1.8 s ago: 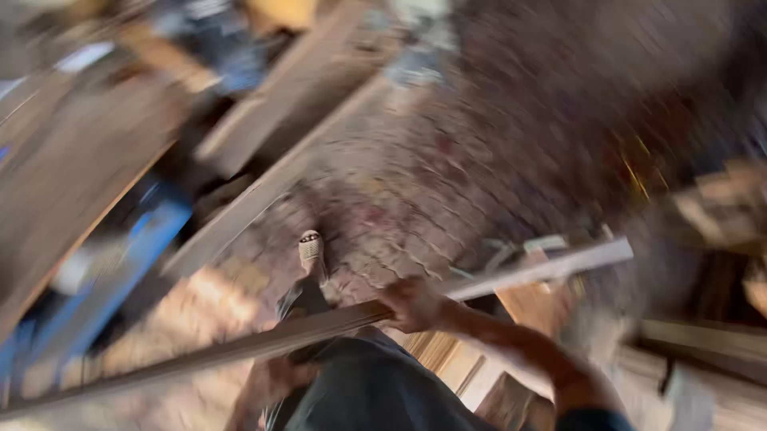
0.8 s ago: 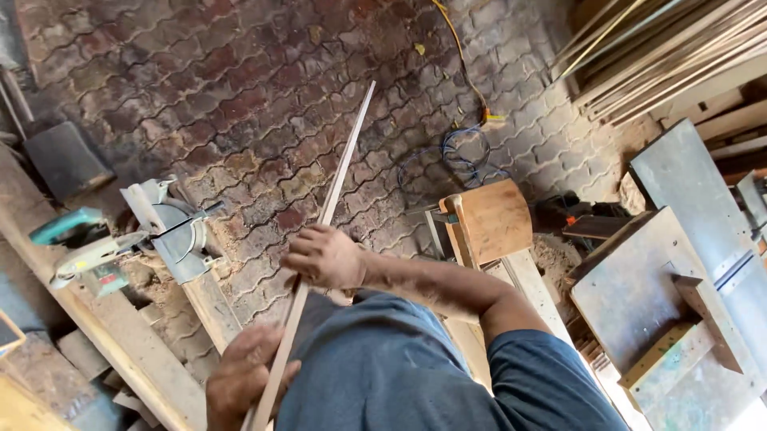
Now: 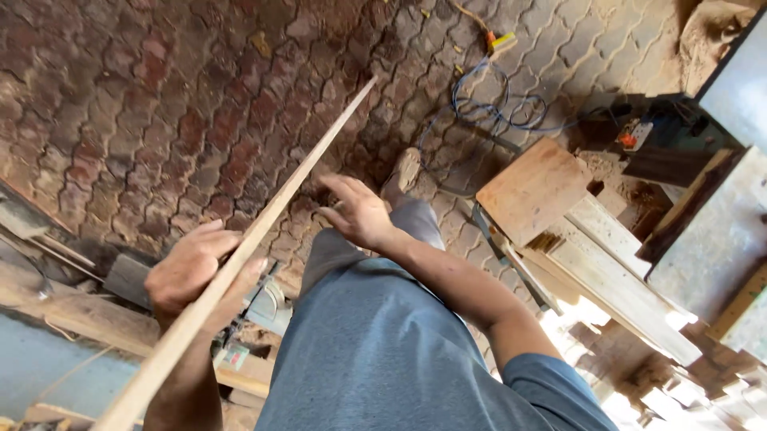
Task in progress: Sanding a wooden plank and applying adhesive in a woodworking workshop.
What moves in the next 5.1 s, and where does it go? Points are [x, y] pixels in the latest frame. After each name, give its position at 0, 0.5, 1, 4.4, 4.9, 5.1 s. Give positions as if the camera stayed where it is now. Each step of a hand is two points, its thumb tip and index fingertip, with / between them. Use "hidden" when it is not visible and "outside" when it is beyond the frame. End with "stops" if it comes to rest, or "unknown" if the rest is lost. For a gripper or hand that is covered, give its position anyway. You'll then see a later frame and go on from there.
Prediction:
long pale wooden strip: [249, 243] [260, 25] outside hidden hidden hidden
left hand: [257, 252]/[243, 251] outside unknown
right hand: [322, 212]/[323, 180] [460, 139]/[461, 125] outside unknown

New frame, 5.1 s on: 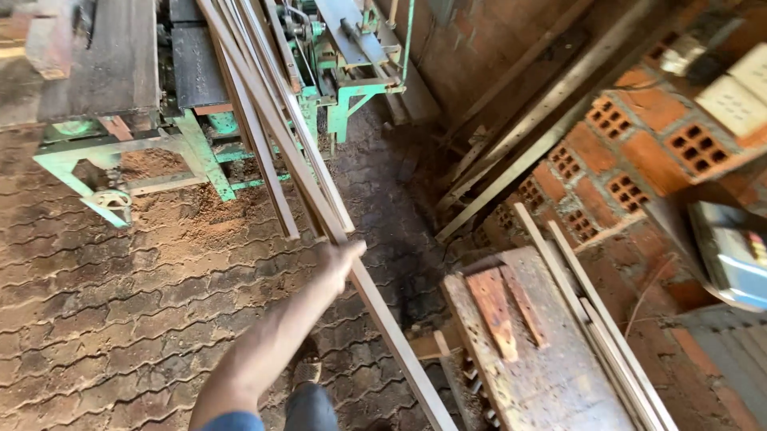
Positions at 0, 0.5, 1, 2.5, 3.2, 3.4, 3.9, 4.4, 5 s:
long pale wooden strip: [342, 245] [333, 191] [311, 134] hidden hidden hidden hidden hidden hidden
long grooved wooden strip: [621, 365] [621, 365] [621, 365] [621, 365] [621, 365] outside outside outside outside
left hand: [363, 247]/[352, 246] [234, 131]/[238, 137] [198, 351]/[200, 364] unknown

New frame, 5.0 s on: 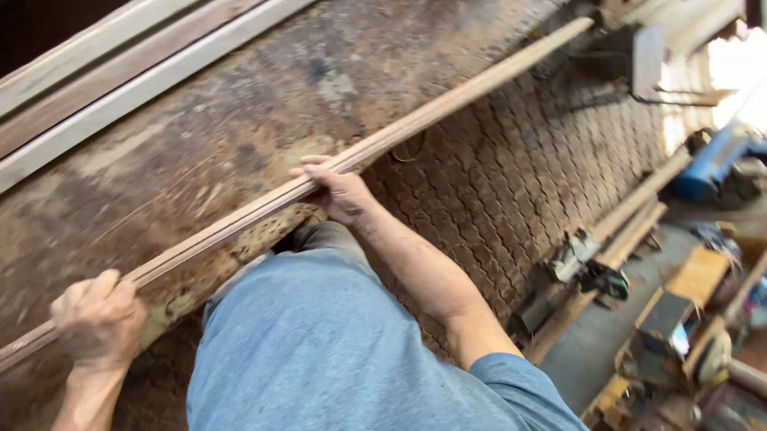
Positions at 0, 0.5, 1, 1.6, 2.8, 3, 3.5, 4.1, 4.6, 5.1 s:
long grooved wooden strip: [294, 192] [293, 180] [305, 169] [310, 170] [296, 161] [298, 160] [316, 147] [311, 167] stops
left hand: [123, 289]/[130, 291] [152, 279]/[125, 290] [194, 277]/[169, 283] [233, 253]/[218, 244] [288, 282]/[278, 285] [296, 288]/[287, 291] [295, 278]/[283, 280] [322, 234]/[304, 240] [377, 196]/[370, 210] [397, 165]/[383, 178]
right hand: [313, 169]/[302, 160] [319, 170]/[308, 159] [348, 146]/[342, 146] [384, 124]/[378, 139] [351, 151]/[333, 129] [357, 147]/[344, 130] [392, 126]/[379, 101] [456, 169]/[459, 168] [493, 72]/[491, 66] outside

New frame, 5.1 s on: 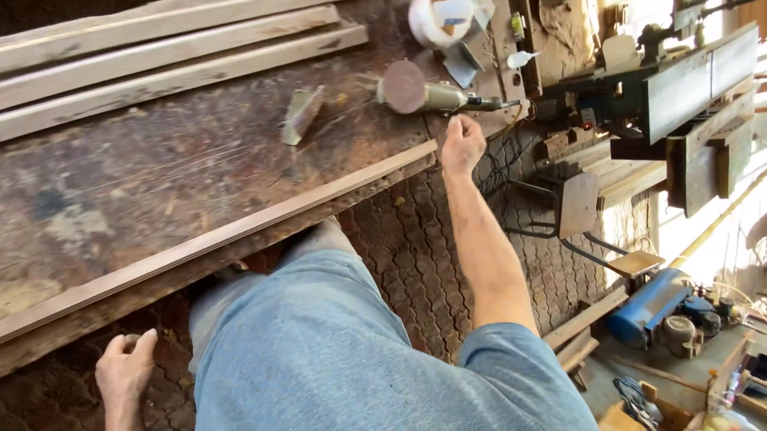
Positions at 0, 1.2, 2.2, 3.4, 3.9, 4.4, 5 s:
long grooved wooden strip: [156, 263] [117, 284] [201, 221] [224, 222] [226, 225] [226, 221] [216, 223]
white plastic glue bottle: [451, 12] outside outside outside outside outside outside
left hand: [157, 330]/[144, 339] [269, 233]/[253, 234] outside [24, 384]/[25, 401] [24, 382]/[25, 398] [10, 391]/[12, 407] outside
right hand: [453, 120]/[453, 118] outside [179, 270]/[167, 250] [176, 270]/[168, 251] [171, 273]/[161, 255] stops

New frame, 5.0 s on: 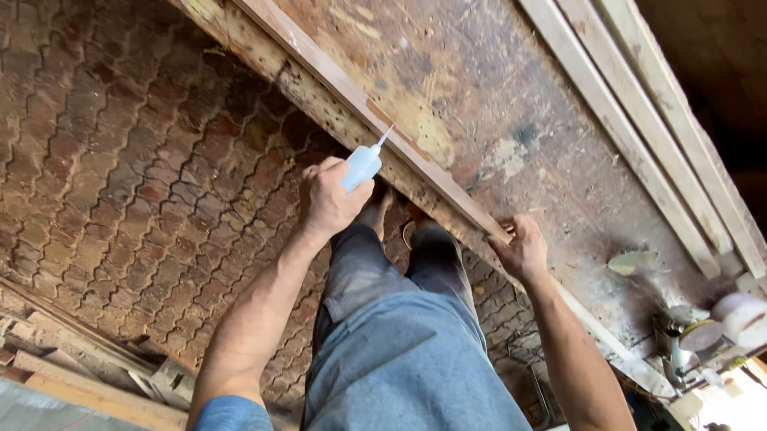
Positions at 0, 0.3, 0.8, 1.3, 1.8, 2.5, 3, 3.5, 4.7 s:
long grooved wooden strip: [437, 177] [437, 172] [433, 168] [425, 179] [422, 168] stops
white plastic glue bottle: [361, 166] [304, 119] [297, 135] [341, 188] [381, 208] [510, 304] [579, 351] [733, 360] [706, 325]
left hand: [368, 176]/[350, 177] [312, 134]/[293, 144] [305, 152]/[298, 156] [357, 209]/[354, 182] [395, 230]/[399, 205] [535, 331]/[535, 304] [597, 379]/[607, 357] [540, 337]/[528, 315] [475, 339]/[457, 316]
right hand: [489, 237]/[500, 223] [486, 239]/[499, 225] [486, 223]/[500, 223] [482, 241]/[495, 220] [459, 284]/[469, 268] [531, 337]/[537, 306] [597, 375]/[608, 354] [752, 377]/outside [655, 333]/[691, 327]

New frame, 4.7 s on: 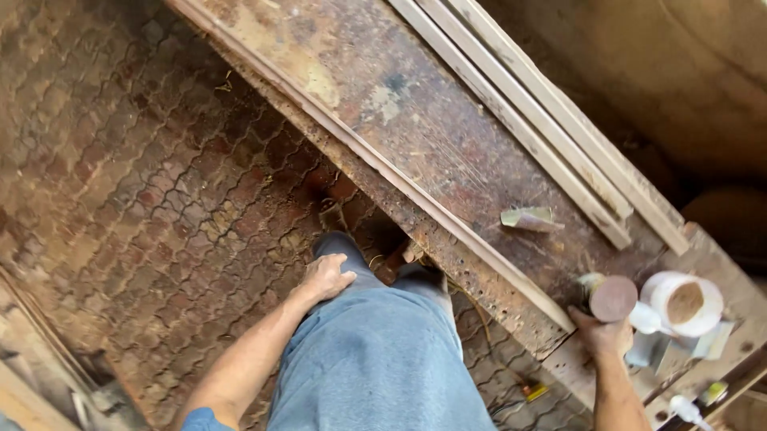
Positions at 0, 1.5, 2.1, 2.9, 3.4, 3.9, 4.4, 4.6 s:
long grooved wooden strip: [360, 146] [337, 101] [346, 108] [318, 88] [295, 58] [267, 33] [253, 16] [253, 16]
corded disc sander: [605, 314] outside outside outside outside outside outside outside
left hand: [355, 275]/[344, 257] outside outside outside outside outside outside outside
right hand: [571, 310]/[613, 306] [286, 117]/[304, 89] [318, 82]/[323, 82] [283, 64]/[299, 57] [266, 41]/[283, 35] [251, 30]/[265, 15] outside outside

